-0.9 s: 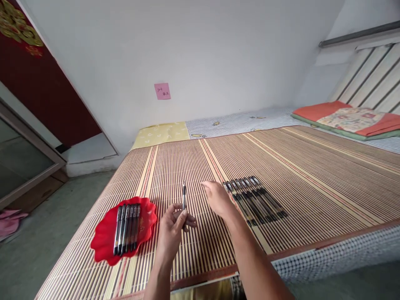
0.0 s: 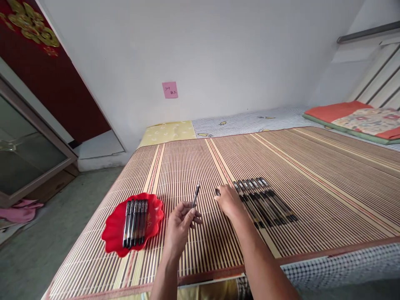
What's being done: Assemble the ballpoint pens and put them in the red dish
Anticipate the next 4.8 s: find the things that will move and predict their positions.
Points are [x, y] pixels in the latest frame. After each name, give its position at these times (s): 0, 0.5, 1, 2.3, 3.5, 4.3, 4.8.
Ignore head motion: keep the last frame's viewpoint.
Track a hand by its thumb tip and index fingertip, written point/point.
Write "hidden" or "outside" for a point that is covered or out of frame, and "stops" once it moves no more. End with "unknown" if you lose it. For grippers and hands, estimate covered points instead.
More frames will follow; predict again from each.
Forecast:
black and clear pen barrel: [194, 204] [194, 206] [198, 205] [198, 211] [196, 215] [142, 218] [144, 219]
clear and black pen cap: [217, 192] [214, 177] [210, 178] [199, 189] [196, 193] [143, 207] [145, 207]
left hand: [197, 207]/[194, 209] [198, 209]/[196, 210] [199, 210]/[198, 212] [203, 215]/[199, 218] [200, 216]/[198, 220] [142, 222]/[141, 223] [146, 222]/[142, 224]
right hand: [217, 196]/[216, 192] [213, 179]/[212, 175] [211, 181]/[209, 174] [199, 187]/[194, 187] [195, 189]/[192, 192] [190, 199]/[189, 198] [191, 200]/[190, 200]

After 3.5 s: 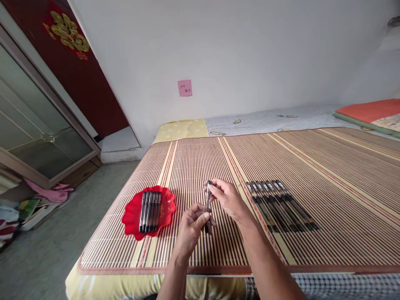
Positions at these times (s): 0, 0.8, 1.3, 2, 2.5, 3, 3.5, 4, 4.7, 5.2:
black and clear pen barrel: [208, 209] [156, 207] [158, 208] [160, 209] [163, 213] stops
clear and black pen cap: [208, 188] [157, 197] [159, 198] [163, 201] [166, 200] stops
black and clear pen barrel: hidden hidden hidden hidden [271, 215] [271, 215] [271, 215] [271, 215] [271, 215] [225, 209]
left hand: [212, 211]/[208, 214] [156, 211]/[155, 211] [159, 211]/[156, 212] [158, 212]/[154, 217] unknown
right hand: [207, 184]/[204, 187] [201, 194]/[200, 193] [203, 194]/[201, 195] [202, 195]/[201, 197] [206, 208]/[205, 216] [264, 196]/[258, 200] [257, 195]/[252, 197] [252, 203]/[252, 207] [239, 194]/[241, 197] [217, 194]/[216, 194]

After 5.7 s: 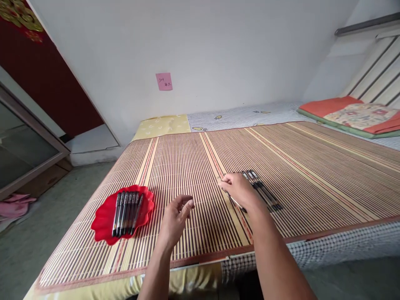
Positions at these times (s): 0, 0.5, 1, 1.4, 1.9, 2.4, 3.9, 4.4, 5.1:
black and clear pen barrel: [236, 203] [240, 203] [240, 198] [240, 198] [211, 210] [195, 206] [195, 204] [198, 201] [200, 199]
thin pen refill with tip: hidden hidden [239, 180] [235, 178] [213, 206] [211, 193] [221, 175] [218, 175] hidden
left hand: [194, 200]/[195, 199] [197, 203]/[198, 208] [197, 203]/[198, 208] [199, 204]/[200, 209] [208, 213]/[204, 213] [194, 214]/[195, 211] [194, 208]/[198, 204] [195, 206]/[199, 204] [199, 204]/[199, 204]
right hand: [218, 183]/[221, 189] [229, 185]/[230, 189] [236, 169]/[236, 174] [233, 166]/[234, 172] [210, 200]/[215, 203] [207, 181]/[207, 185] [231, 157]/[230, 161] [222, 163]/[219, 165] [207, 174]/[199, 173]

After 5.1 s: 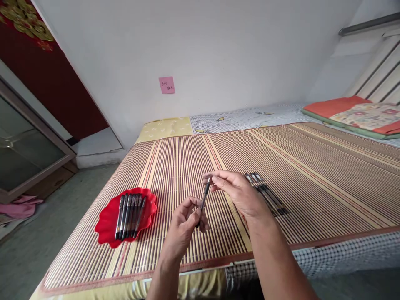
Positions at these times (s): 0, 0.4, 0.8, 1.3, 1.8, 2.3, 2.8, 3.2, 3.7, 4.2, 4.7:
black and clear pen barrel: [203, 203] [206, 207] [207, 206] [207, 207] [208, 208] [206, 206] [181, 196] [183, 197] [187, 198] [189, 200] [193, 202]
clear and black pen cap: hidden hidden hidden hidden hidden hidden hidden [219, 187] [215, 189] [211, 177] [210, 184]
left hand: [202, 207]/[202, 207] [207, 211]/[204, 208] [207, 211]/[207, 206] [208, 212]/[206, 208] [209, 213]/[206, 208] [209, 211]/[205, 207] [185, 202]/[180, 198] [186, 202]/[183, 198] [189, 203]/[186, 200] [190, 205]/[190, 202] [193, 208]/[195, 203]
right hand: [211, 177]/[202, 176] [208, 180]/[208, 184] [211, 178]/[206, 180] [211, 180]/[207, 182] [210, 180]/[209, 184] [207, 181]/[208, 184] [220, 184]/[214, 181] [224, 187]/[219, 187] [219, 191]/[214, 192] [215, 178]/[212, 178] [213, 184]/[209, 182]

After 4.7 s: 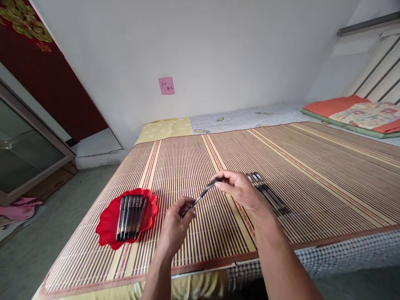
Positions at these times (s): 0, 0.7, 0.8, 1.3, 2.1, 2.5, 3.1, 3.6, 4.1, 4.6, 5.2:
black and clear pen barrel: [194, 203] [198, 204] [200, 205] [201, 207] [204, 208] [201, 216] [117, 248] [121, 220] stops
clear and black pen cap: [212, 184] [211, 189] [209, 190] [207, 186] [208, 185] [207, 188] [124, 215] [123, 208] stops
left hand: [195, 208]/[196, 203] [198, 208]/[200, 204] [200, 209]/[202, 206] [201, 209]/[205, 210] [204, 211]/[206, 208] [204, 214]/[201, 213] [126, 240]/[126, 238] [133, 220]/[134, 220] [136, 218]/[135, 216] [137, 218]/[138, 216] [136, 223]/[134, 224]
right hand: [215, 184]/[210, 183] [212, 188]/[210, 189] [209, 190]/[209, 192] [207, 183]/[202, 182] [205, 185]/[201, 186] [204, 186]/[200, 187] [200, 190]/[199, 191] [202, 191]/[202, 193] stops

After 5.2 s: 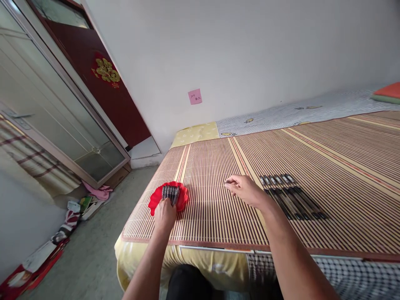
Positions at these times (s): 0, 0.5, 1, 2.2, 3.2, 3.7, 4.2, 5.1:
black and clear pen barrel: hidden hidden hidden [261, 206] [233, 199] [214, 188] [214, 191] [215, 194]
thin pen refill with tip: hidden hidden hidden hidden [230, 200] [209, 185] [217, 187] [234, 166]
left hand: [173, 205]/[171, 205] [176, 203]/[173, 205] [206, 189]/[203, 193] [196, 188]/[195, 191] [225, 197]/[226, 198] [217, 192]/[216, 196] [217, 195]/[218, 199] [215, 197]/[219, 196]

